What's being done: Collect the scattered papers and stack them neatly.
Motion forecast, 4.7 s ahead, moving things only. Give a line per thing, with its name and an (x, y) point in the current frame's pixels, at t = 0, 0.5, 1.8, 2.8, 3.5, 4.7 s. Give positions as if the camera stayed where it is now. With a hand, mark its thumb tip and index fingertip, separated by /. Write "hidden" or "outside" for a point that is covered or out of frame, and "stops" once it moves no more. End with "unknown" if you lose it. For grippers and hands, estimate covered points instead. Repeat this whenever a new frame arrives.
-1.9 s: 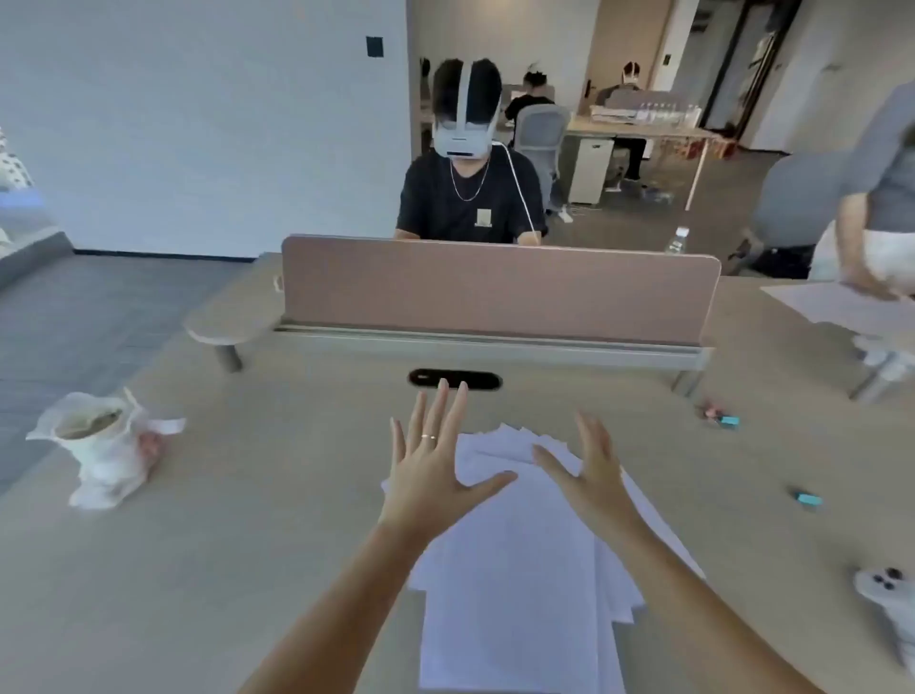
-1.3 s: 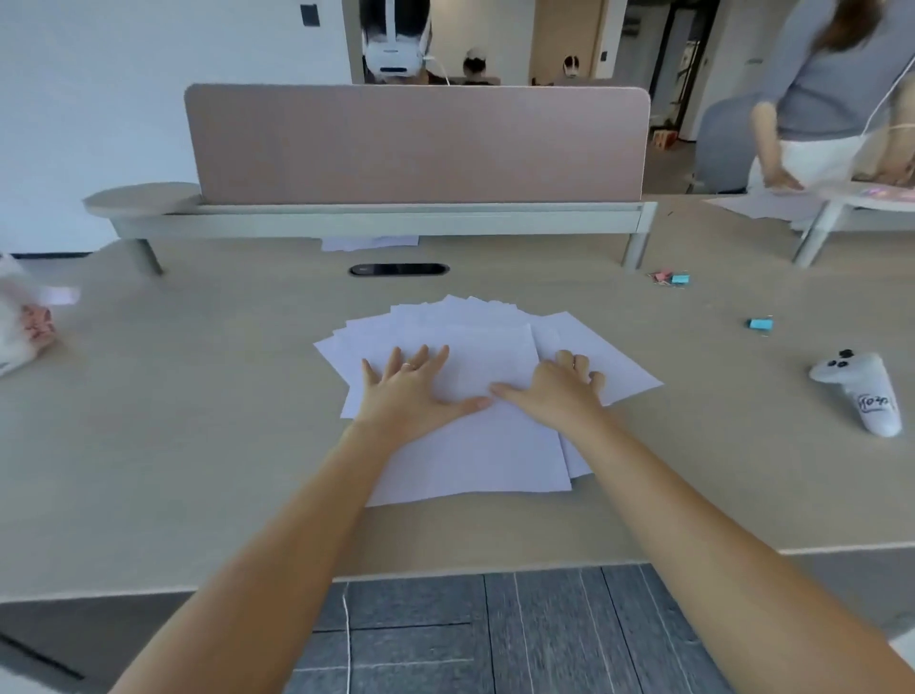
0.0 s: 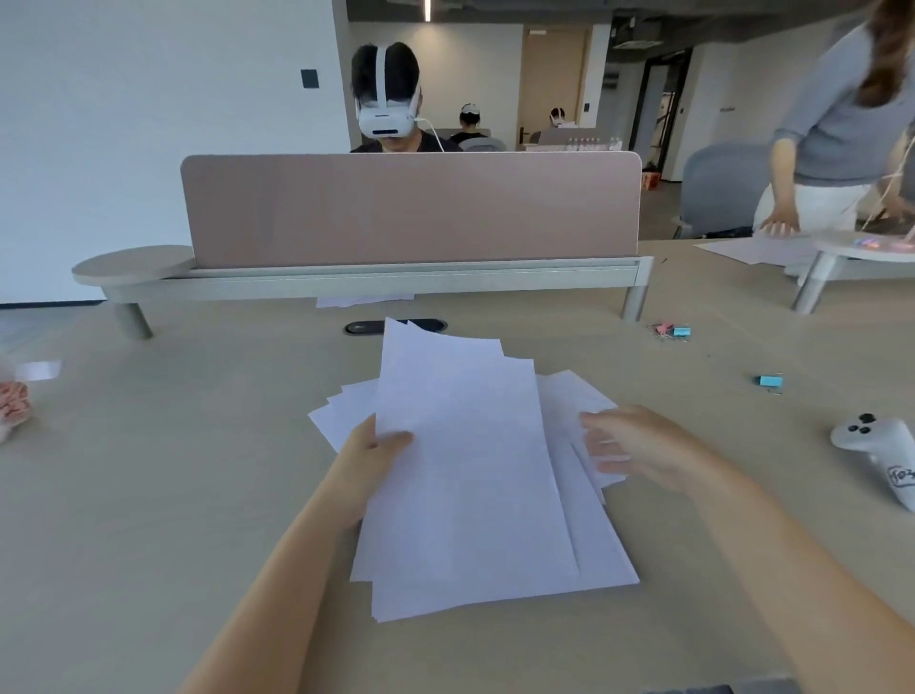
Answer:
left hand: (402, 438)/(419, 423) (402, 450)/(425, 438) (412, 434)/(413, 411) (414, 420)/(417, 409) (414, 420)/(415, 406) (402, 421)/(408, 407)
right hand: (579, 414)/(578, 426) (558, 441)/(579, 445) (563, 427)/(556, 426) (559, 405)/(541, 385) (538, 405)/(527, 377) (598, 383)/(576, 383)

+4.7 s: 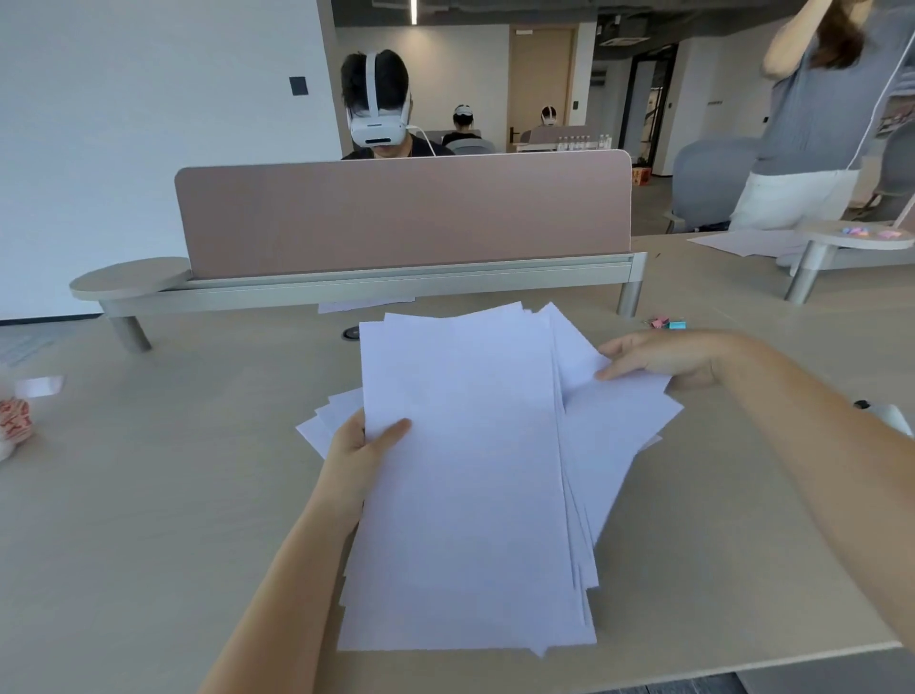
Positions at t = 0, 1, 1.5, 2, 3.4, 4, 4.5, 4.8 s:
stack of white paper sheets: (469, 472) (477, 480) (456, 473) (460, 475) (454, 476) (448, 484) (426, 477) (417, 465)
left hand: (404, 425)/(409, 410) (411, 442)/(415, 425) (400, 431)/(393, 400) (404, 434)/(401, 403) (399, 436)/(394, 404) (398, 438)/(393, 409) (377, 434)/(374, 408) (363, 421)/(358, 400)
right hand: (596, 380)/(575, 382) (516, 393)/(504, 389) (566, 392)/(587, 389) (534, 427)/(536, 429) (540, 399)/(541, 407) (518, 383)/(514, 392) (485, 354)/(486, 382) (475, 389)/(466, 403)

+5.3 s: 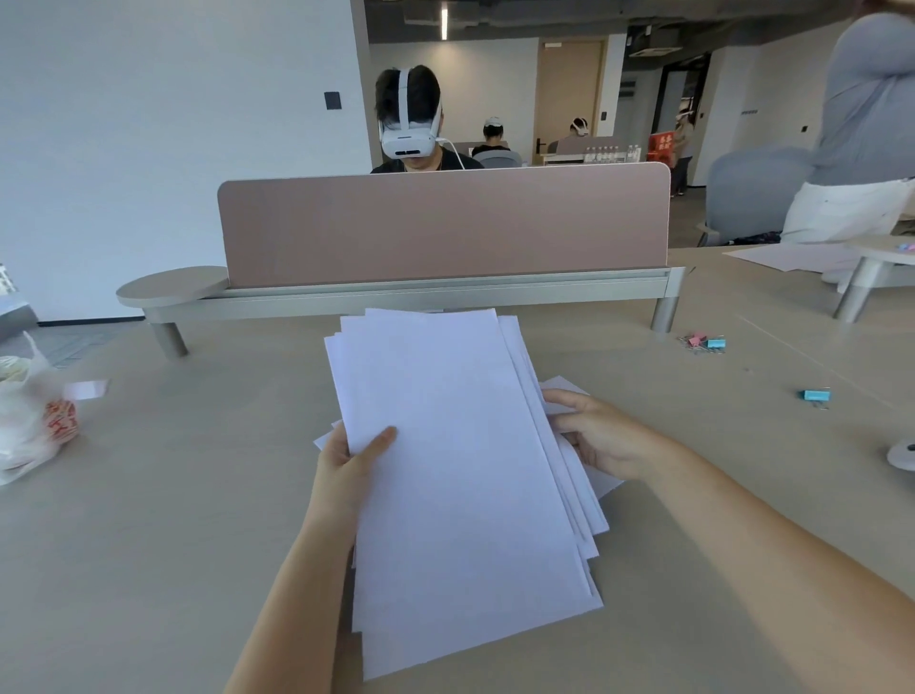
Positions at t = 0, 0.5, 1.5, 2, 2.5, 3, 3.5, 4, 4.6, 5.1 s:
stack of white paper sheets: (455, 479) (456, 508) (453, 489) (436, 499) (409, 509) (365, 494) (390, 497) (394, 501) (393, 483) (418, 470)
left hand: (399, 429)/(390, 420) (400, 450)/(398, 433) (377, 437)/(375, 422) (365, 462)/(363, 439) (339, 465)/(330, 434) (299, 460)/(291, 437) (331, 455)/(332, 428) (337, 454)/(335, 424) (319, 450)/(317, 424) (344, 440)/(348, 419)
right hand: (543, 428)/(517, 402) (562, 407)/(566, 406) (528, 405)/(503, 393) (492, 356)/(463, 401) (547, 440)/(550, 412) (501, 412)/(535, 414) (505, 399)/(520, 415) (473, 405)/(480, 417) (509, 425)/(491, 423) (510, 444)/(497, 413)

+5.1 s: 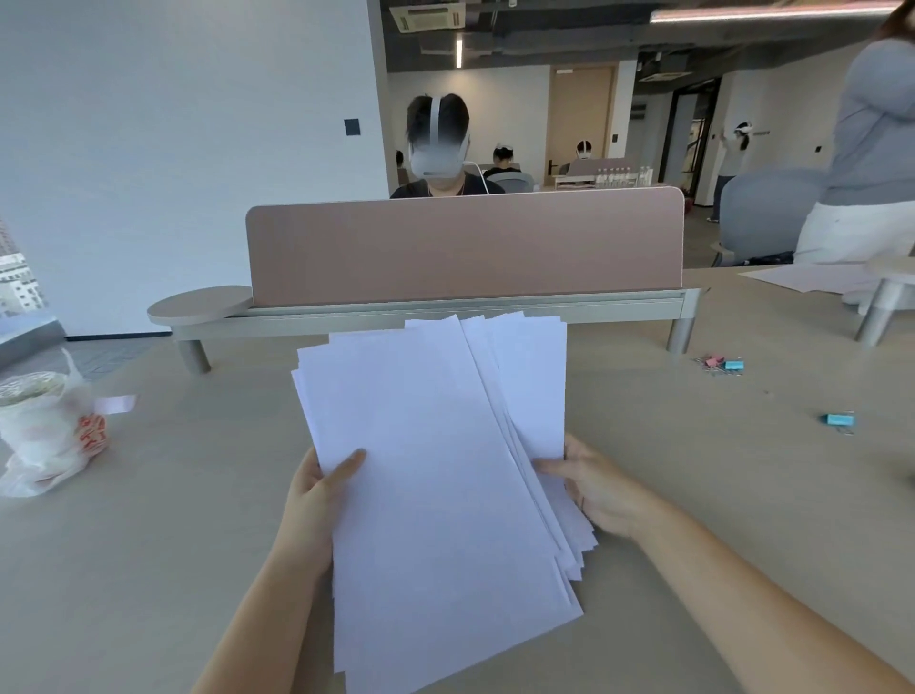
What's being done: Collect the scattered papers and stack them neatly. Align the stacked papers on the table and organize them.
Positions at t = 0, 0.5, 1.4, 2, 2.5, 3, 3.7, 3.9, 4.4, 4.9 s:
stack of white paper sheets: (436, 489) (455, 511) (385, 514) (388, 507) (404, 510) (412, 509) (452, 510) (470, 499) (513, 432) (492, 477)
left hand: (364, 458)/(368, 438) (393, 451)/(365, 409) (323, 484)/(333, 461) (323, 476)/(333, 445) (337, 476)/(342, 447) (351, 477)/(353, 450) (399, 458)/(395, 432) (403, 458)/(414, 452) (439, 443)/(455, 436) (413, 469)/(417, 464)
right hand: (528, 465)/(514, 433) (503, 423)/(492, 426) (502, 426)/(521, 440) (498, 463)/(520, 436) (500, 468)/(527, 426) (492, 445)/(484, 439) (497, 446)/(488, 434) (519, 445)/(512, 429) (567, 435)/(574, 417) (658, 413)/(620, 427)

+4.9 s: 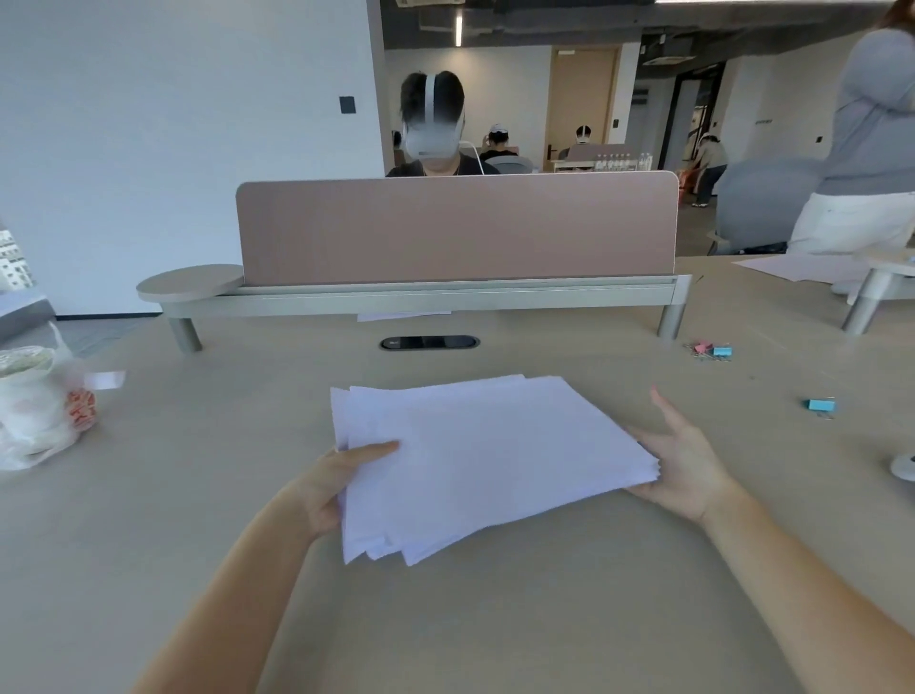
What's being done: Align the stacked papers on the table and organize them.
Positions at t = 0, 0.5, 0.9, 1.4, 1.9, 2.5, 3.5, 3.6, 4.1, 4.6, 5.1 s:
stack of white paper sheets: (479, 455) (488, 474) (490, 463) (508, 404) (505, 384) (515, 348) (495, 347) (502, 356) (513, 350) (509, 325) (509, 360)
left hand: (401, 446)/(406, 443) (392, 428)/(388, 435) (399, 433)/(387, 418) (409, 398)/(394, 379) (411, 389)/(400, 397) (370, 322)/(326, 247) (438, 346)/(433, 337) (451, 350)/(442, 343) (450, 342)/(459, 346) (399, 328)/(379, 307) (431, 333)/(429, 349)
right hand: (643, 394)/(605, 408) (560, 414)/(554, 429) (574, 431)/(561, 411) (613, 403)/(616, 381) (627, 386)/(624, 366) (605, 293)/(593, 281) (577, 331)/(568, 319) (568, 348)/(564, 329) (589, 343)/(583, 328) (586, 304)/(575, 298) (564, 266)/(561, 207)

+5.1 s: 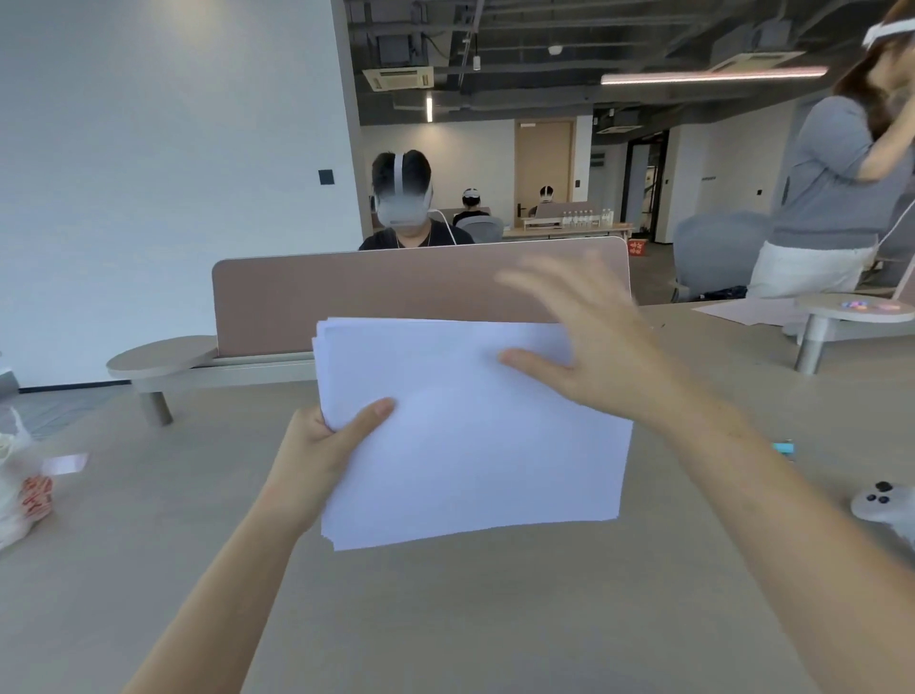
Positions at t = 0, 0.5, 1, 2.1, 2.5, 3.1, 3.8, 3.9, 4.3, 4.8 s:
stack of white paper sheets: (472, 426) (459, 451) (466, 463) (478, 400) (479, 399) (492, 437) (488, 428) (481, 439) (514, 446) (591, 446)
left hand: (395, 405)/(395, 420) (374, 443)/(365, 485) (386, 471)/(392, 494) (428, 385)/(437, 402) (420, 380)/(420, 406) (427, 395)/(442, 402) (429, 431)/(447, 449) (423, 439)/(441, 454) (459, 425)/(469, 445) (536, 447)/(542, 459)
right hand: (514, 340)/(508, 286) (557, 435)/(551, 427) (563, 468)/(549, 450) (556, 268)/(596, 184) (565, 373)/(556, 352) (562, 418)/(553, 411) (569, 420)/(560, 398) (560, 459)/(547, 435) (584, 462)/(567, 447) (644, 453)/(641, 450)

